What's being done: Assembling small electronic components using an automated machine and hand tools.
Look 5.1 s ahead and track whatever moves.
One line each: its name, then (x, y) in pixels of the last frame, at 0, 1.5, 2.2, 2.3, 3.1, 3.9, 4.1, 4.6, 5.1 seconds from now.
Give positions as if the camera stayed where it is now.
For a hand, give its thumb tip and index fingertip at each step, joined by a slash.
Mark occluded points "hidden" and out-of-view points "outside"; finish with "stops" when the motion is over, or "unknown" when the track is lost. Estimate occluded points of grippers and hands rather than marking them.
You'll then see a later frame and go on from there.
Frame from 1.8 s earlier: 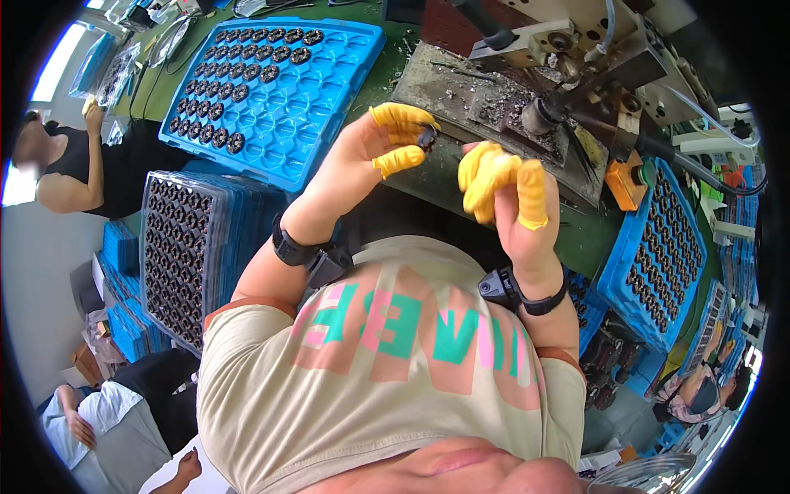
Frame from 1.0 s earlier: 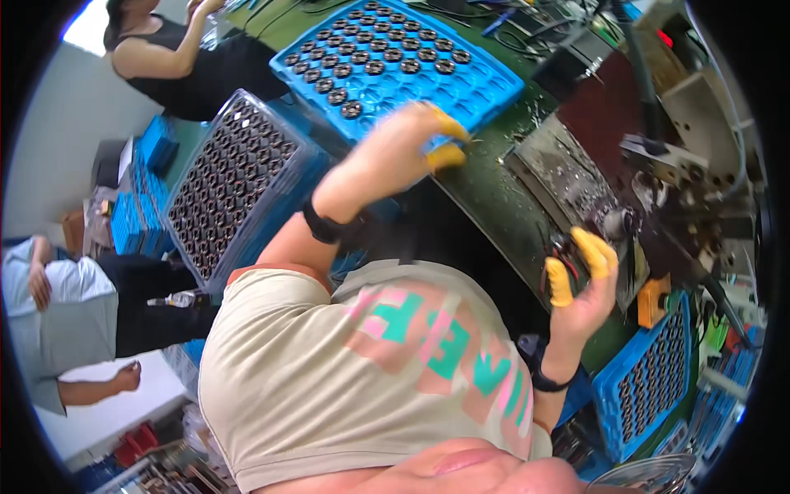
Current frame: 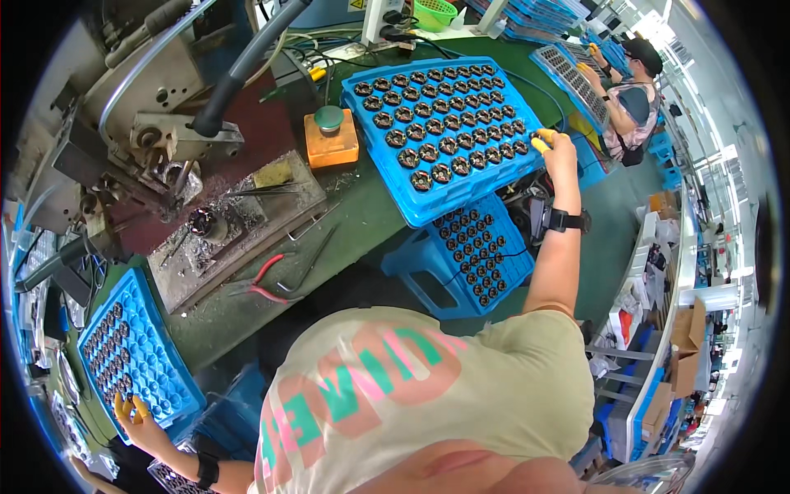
black ring-shaped coil component: (201, 221) (268, 190) (310, 191) (312, 191) (331, 147) (537, 118) (536, 126) hidden hidden
black ring-shaped coil component: (131, 409) (184, 248) (203, 221) stops
black ring-shaped coil component: (147, 420) (147, 420) (147, 420) (147, 420) hidden (134, 379) (145, 351) (160, 351) (173, 324)
left hand: (133, 399)/(120, 396) (214, 245)/(182, 226) (235, 222)/(204, 203) (236, 222)/(205, 203) (148, 397)/(138, 397) (141, 377)/(124, 371) (155, 355)/(135, 346) (172, 347)/(149, 339) (183, 331)/(151, 325)
right hand: (539, 143)/(543, 131) (282, 202)/(285, 160) (320, 207)/(326, 168) (320, 204)/(326, 166) (337, 148)/(347, 112) (539, 123)/(540, 111) (535, 131)/(536, 117) (528, 109)/(528, 96) (321, 223)/(308, 220)

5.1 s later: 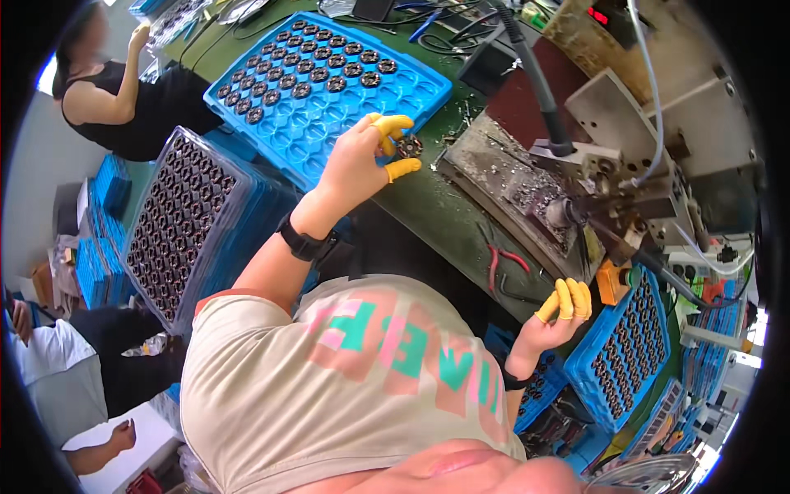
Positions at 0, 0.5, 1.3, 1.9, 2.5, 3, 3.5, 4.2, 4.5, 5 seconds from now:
black ring-shaped coil component: (571, 211) (571, 211) (575, 208) (569, 290) (578, 287) (615, 279) (645, 337) (644, 390) hidden hidden
black ring-shaped coil component: (409, 147) (410, 146) (415, 143) (573, 204) (568, 202) (573, 210) stops
black ring-shaped coil component: (301, 90) (301, 90) (301, 90) (301, 90) (301, 90) (285, 91) (272, 92) (283, 78) (317, 101) (377, 126)
left hand: (415, 167)/(412, 125) (417, 169)/(415, 127) (412, 166)/(415, 122) (562, 221)/(577, 189) (559, 222)/(567, 180) (333, 107)/(332, 86) (287, 100)/(284, 82) (288, 87)/(287, 65) (321, 115)/(321, 87) (380, 145)/(379, 112)

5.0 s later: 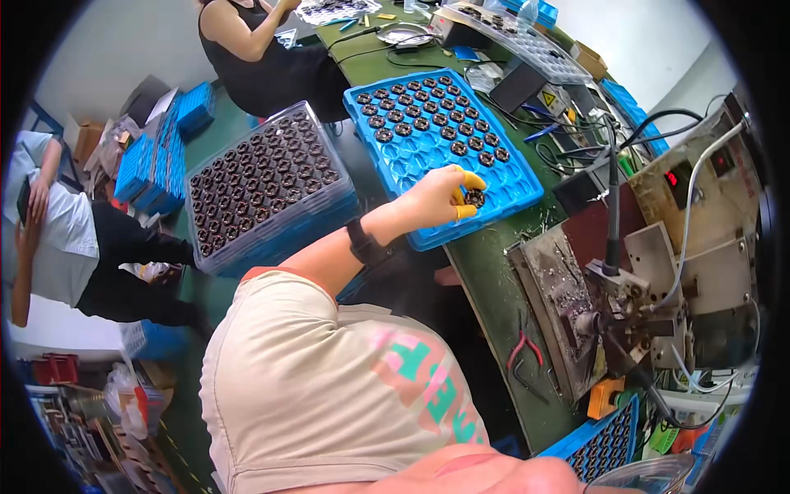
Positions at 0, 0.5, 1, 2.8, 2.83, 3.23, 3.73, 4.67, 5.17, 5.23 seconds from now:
black ring-shaped coil component: (596, 324) (596, 324) (596, 324) (602, 392) (603, 390) (600, 396) (610, 472) outside hidden hidden
black ring-shaped coil component: (474, 198) (488, 223) (501, 247) (596, 314) (594, 313) (596, 320) stops
black ring-shaped coil component: (458, 148) (458, 148) (458, 148) (458, 148) (458, 148) (454, 141) (449, 134) (456, 154) (496, 209) (498, 211)
left hand: (472, 214)/(483, 188) (489, 242)/(495, 218) (500, 266)/(510, 239) (584, 335)/(604, 298) (583, 337)/(605, 295) (478, 188)/(486, 176) (443, 147)/(436, 131) (448, 163)/(462, 142) (490, 226)/(500, 201) (498, 229)/(507, 204)
right hand: outside outside (559, 401)/(566, 394) (585, 386)/(607, 392) (591, 386)/(612, 392) (594, 393)/(613, 399) (602, 469)/(621, 467) outside (569, 429)/(579, 423) (557, 408)/(568, 402)

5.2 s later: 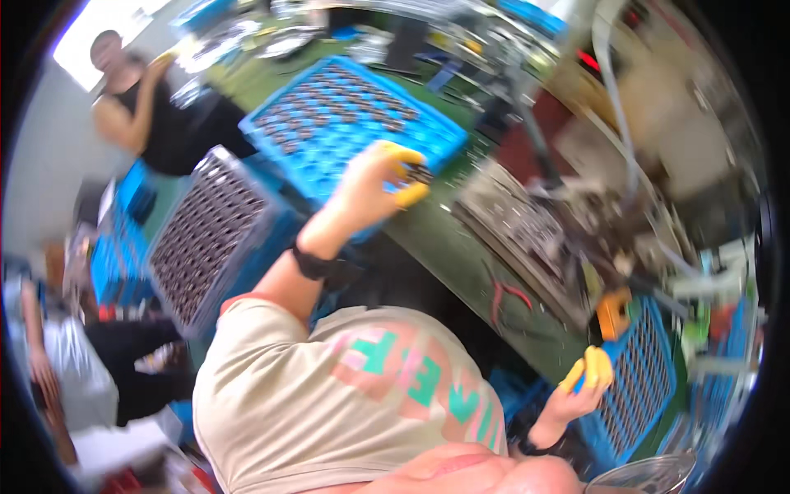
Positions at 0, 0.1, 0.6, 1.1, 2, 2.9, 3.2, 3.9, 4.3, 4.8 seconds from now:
black ring-shaped coil component: (566, 245) (566, 245) (566, 245) (566, 245) (584, 261) (565, 324) (564, 323) (620, 314) (616, 318) (656, 418)
black ring-shaped coil component: (417, 174) (416, 175) (410, 176) (434, 186) (502, 207) (569, 243) stops
left hand: (419, 192)/(419, 164) (428, 192)/(427, 164) (422, 190)/(420, 163) (441, 202)/(442, 184) (493, 224)/(505, 189) (565, 263)/(570, 226) (561, 264)/(568, 230) (477, 213)/(490, 180) (324, 152)/(323, 135) (296, 151)/(293, 138)
right hand: (586, 361)/(594, 352) (565, 344)/(574, 334) (547, 314)/(553, 304) (543, 316)/(550, 305) (567, 268)/(594, 259) (544, 323)/(573, 321) (543, 322)/(572, 320) (606, 313)/(628, 316) (607, 314)/(629, 316) (647, 422)/(664, 419)

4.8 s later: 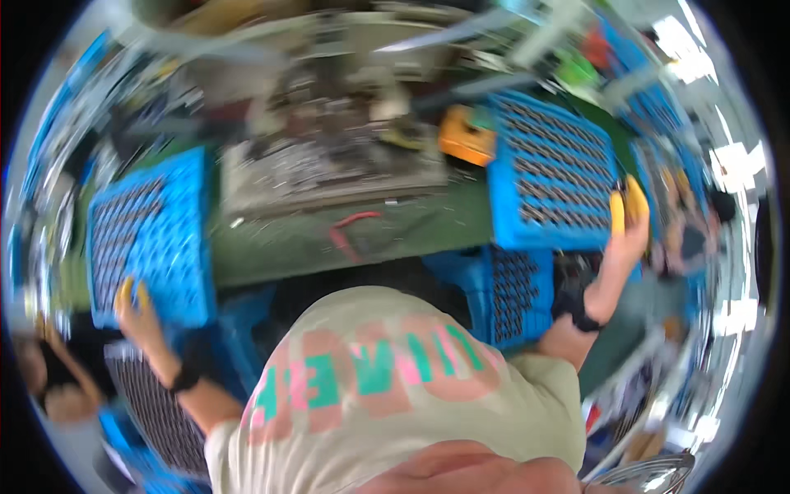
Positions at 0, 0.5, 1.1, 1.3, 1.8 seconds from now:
black ring-shaped coil component: (621, 189) (622, 228) hidden hidden hidden
left hand: (139, 286)/(129, 280) (83, 307)/(70, 293) (95, 412)/(106, 401) (73, 384)/(119, 391) (94, 430)/(143, 424)
right hand: (615, 196)/(631, 180) (621, 234)/(627, 224) (619, 208)/(621, 196) (486, 235)/(483, 218) (390, 224)/(386, 218)

